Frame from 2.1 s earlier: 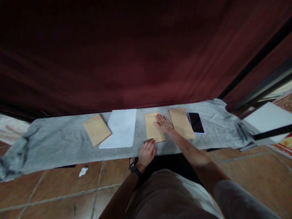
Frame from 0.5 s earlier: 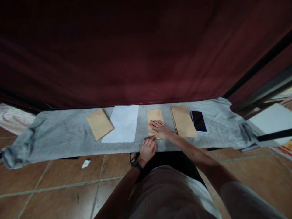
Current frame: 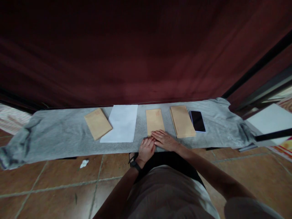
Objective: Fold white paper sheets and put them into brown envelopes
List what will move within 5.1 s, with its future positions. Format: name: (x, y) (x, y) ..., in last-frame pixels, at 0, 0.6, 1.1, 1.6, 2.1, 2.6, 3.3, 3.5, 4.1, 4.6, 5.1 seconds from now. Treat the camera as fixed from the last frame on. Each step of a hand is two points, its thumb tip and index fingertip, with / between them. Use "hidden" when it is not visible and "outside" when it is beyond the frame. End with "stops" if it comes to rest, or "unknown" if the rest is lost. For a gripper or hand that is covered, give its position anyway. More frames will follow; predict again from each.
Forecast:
left hand: (154, 144)/(157, 141) (154, 144)/(157, 140) (158, 138)/(160, 135) (161, 122)/(162, 116) (162, 126)/(164, 120) (163, 136)/(165, 129) (155, 144)/(158, 138) (153, 142)/(156, 139) stops
right hand: (155, 143)/(151, 136) (164, 145)/(158, 140) (165, 144)/(160, 139) (165, 144)/(160, 139) (165, 144)/(160, 139) (165, 144)/(160, 139) (165, 144)/(160, 139) (165, 142)/(160, 139) (164, 139)/(161, 137) (163, 140)/(160, 138) (158, 131)/(155, 125)

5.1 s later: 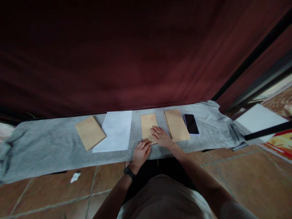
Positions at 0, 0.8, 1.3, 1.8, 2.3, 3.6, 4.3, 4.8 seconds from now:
left hand: (150, 147)/(153, 143) (150, 148)/(153, 143) (150, 147)/(153, 144) (150, 148)/(153, 144) (149, 150)/(153, 145) (154, 123)/(156, 118) (157, 138)/(158, 131) (153, 150)/(158, 142)
right hand: (153, 136)/(150, 130) (151, 127)/(152, 120) (152, 127)/(153, 120) (153, 133)/(154, 126) (156, 141)/(154, 133) (158, 140)/(152, 138) (162, 136)/(157, 138) (162, 137)/(157, 139)

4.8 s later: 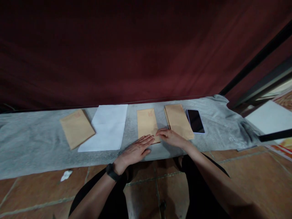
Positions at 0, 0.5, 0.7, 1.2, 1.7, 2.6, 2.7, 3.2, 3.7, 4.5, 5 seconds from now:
left hand: (150, 151)/(156, 141) (148, 146)/(151, 144) (147, 146)/(149, 146) (150, 146)/(150, 144) (151, 148)/(152, 142) (148, 143)/(150, 144) (147, 141)/(150, 143) (148, 141)/(150, 142) (147, 142)/(147, 144) (143, 141)/(145, 145) (143, 141)/(144, 144)
right hand: (160, 136)/(154, 137) (156, 145)/(153, 142) (157, 146)/(153, 142) (154, 136)/(149, 135) (151, 130)/(150, 121) (150, 139)/(145, 133) (150, 143)/(145, 135) (152, 142)/(146, 142) (152, 142)/(146, 141) (153, 141)/(151, 141) (149, 154)/(148, 143)

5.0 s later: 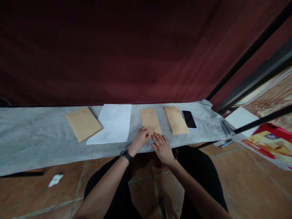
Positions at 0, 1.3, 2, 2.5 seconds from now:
left hand: (147, 135)/(149, 137) (153, 141)/(155, 134) (153, 142)/(156, 137) (154, 142)/(156, 139)
right hand: (153, 145)/(152, 136) (155, 132)/(151, 127) (148, 119)/(148, 112) (143, 127)/(139, 121)

